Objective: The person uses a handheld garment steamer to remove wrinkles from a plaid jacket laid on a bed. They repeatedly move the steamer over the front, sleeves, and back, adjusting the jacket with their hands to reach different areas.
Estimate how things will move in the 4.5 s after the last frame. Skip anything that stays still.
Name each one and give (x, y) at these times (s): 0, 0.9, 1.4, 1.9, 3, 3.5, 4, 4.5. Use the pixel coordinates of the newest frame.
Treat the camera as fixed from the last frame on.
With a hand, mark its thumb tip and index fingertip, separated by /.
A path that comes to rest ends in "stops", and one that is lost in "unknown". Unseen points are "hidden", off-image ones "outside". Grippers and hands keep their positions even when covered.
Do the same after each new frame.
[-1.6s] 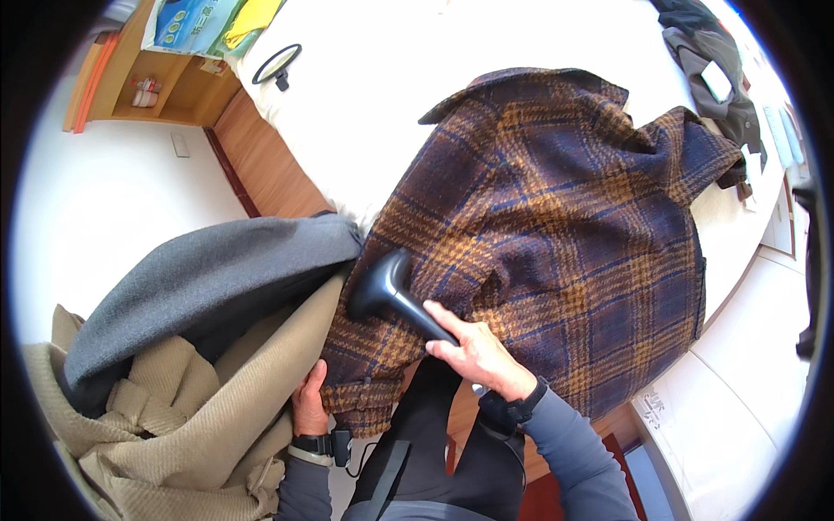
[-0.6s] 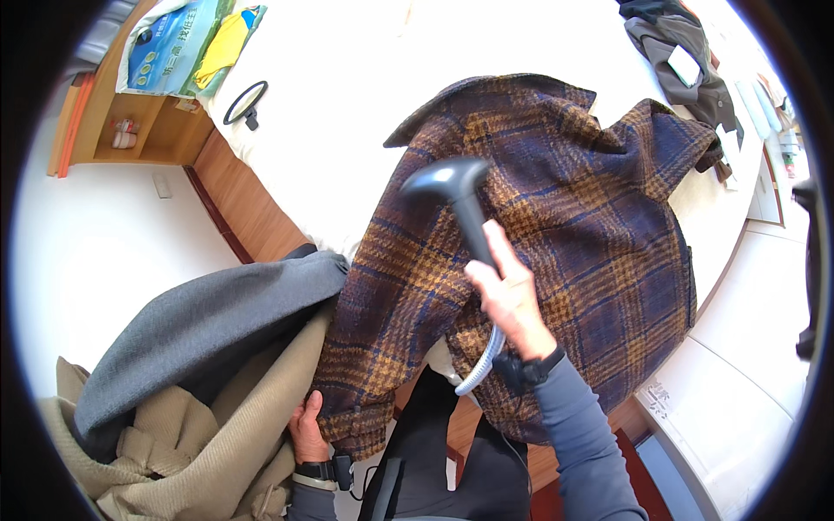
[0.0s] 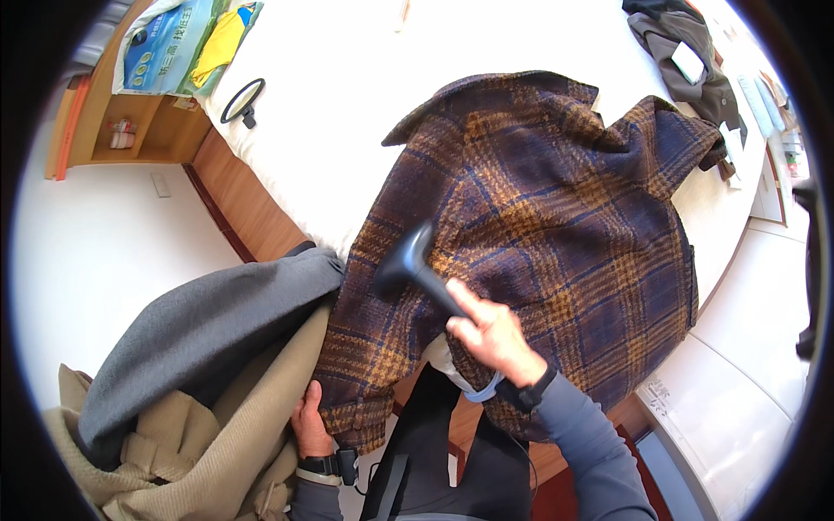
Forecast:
black garment steamer wand with white hose: (422, 271) (431, 274) (379, 289) (548, 303) (657, 256) (601, 295) (531, 384) (603, 389)
brown and navy plaid jacket: (541, 237) (537, 241) (535, 243) (548, 243) (522, 234) stops
left hand: (310, 382)/(310, 372) (272, 367)/(274, 360) (290, 365)/(294, 363) (222, 335)/(270, 295) (467, 330)/(457, 255) (460, 327)/(446, 248) (446, 317)/(437, 237) (532, 377)/(531, 337)
right hand: (452, 316)/(457, 269) (449, 332)/(463, 293) (406, 330)/(415, 284) (527, 353)/(554, 326) (627, 267)/(640, 259) (583, 343)/(610, 318) (529, 422)/(554, 393) (588, 427)/(603, 407)

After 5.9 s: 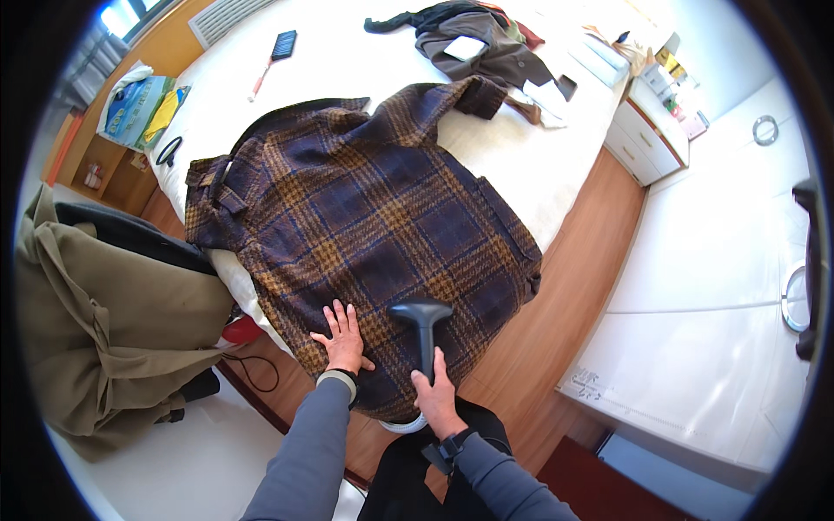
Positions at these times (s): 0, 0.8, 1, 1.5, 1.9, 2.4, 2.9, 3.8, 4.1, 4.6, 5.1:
black garment steamer wand with white hose: (425, 330) (382, 225) (415, 180) (370, 155) (317, 169) (331, 155) (330, 183) (303, 155) (331, 213) (351, 262) (305, 256)
brown and navy plaid jacket: (371, 234) (371, 234) (371, 234) (371, 234) (371, 234) (371, 234) (361, 243) (357, 260) (357, 256) (360, 253) (349, 252)
right hand: (419, 368)/(443, 342) (388, 271)/(398, 242) (406, 213)/(423, 196) (362, 185)/(377, 170) (328, 197)/(334, 178) (332, 185)/(343, 174) (355, 126)/(366, 100) (390, 123)/(374, 111) (386, 122)/(373, 111) (480, 143)/(458, 126) (452, 254)/(439, 217)

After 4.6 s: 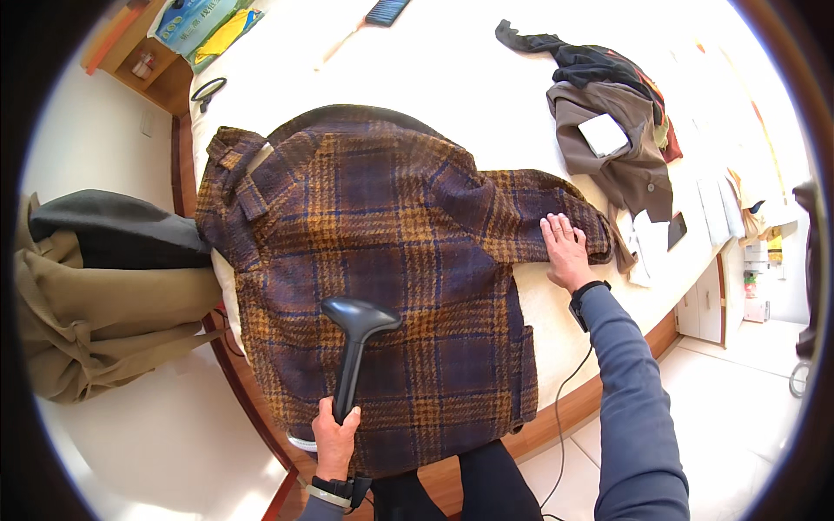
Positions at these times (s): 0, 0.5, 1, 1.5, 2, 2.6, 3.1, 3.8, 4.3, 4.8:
black garment steamer wand with white hose: (354, 339) (301, 348) (413, 374) (404, 256) (428, 311) (406, 222) (409, 366) (415, 356) (420, 385) (430, 372)
brown and navy plaid jacket: (380, 276) (366, 288) (363, 287) (358, 283) (356, 283) (359, 287) stops
left hand: (356, 410)/(341, 403) (326, 443)/(311, 429) (410, 447)/(393, 437) (414, 316)/(396, 318) (427, 373)/(404, 370) (399, 287)/(382, 292) (386, 422)/(368, 416) (391, 417)/(372, 411) (395, 438)/(377, 432) (397, 421)/(378, 414)
right hand: (558, 257)/(547, 223) (454, 399)/(465, 352) (481, 371)/(502, 349) (471, 370)/(492, 353) (469, 372)/(491, 354) (469, 373)/(489, 355) (467, 374)/(489, 355) (473, 371)/(491, 354) (493, 361)/(495, 351) (496, 356)/(493, 351)

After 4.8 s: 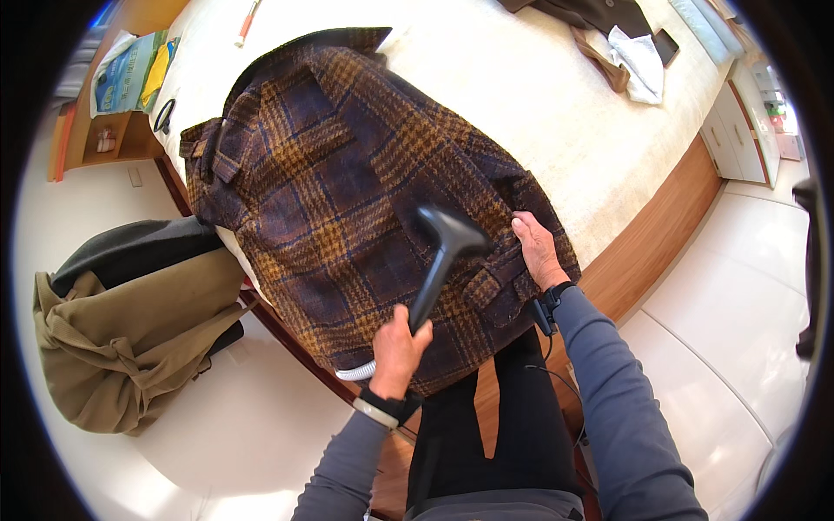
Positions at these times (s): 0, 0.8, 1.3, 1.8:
black garment steamer wand with white hose: (444, 254) (434, 201) (474, 293) (464, 322)
left hand: (427, 318)/(404, 316) (423, 272)/(402, 272) (437, 360)/(417, 352) (426, 388)/(411, 377)
right hand: (514, 218)/(512, 215) (515, 219)/(512, 217) (542, 264)/(543, 241) (525, 274)/(525, 257)

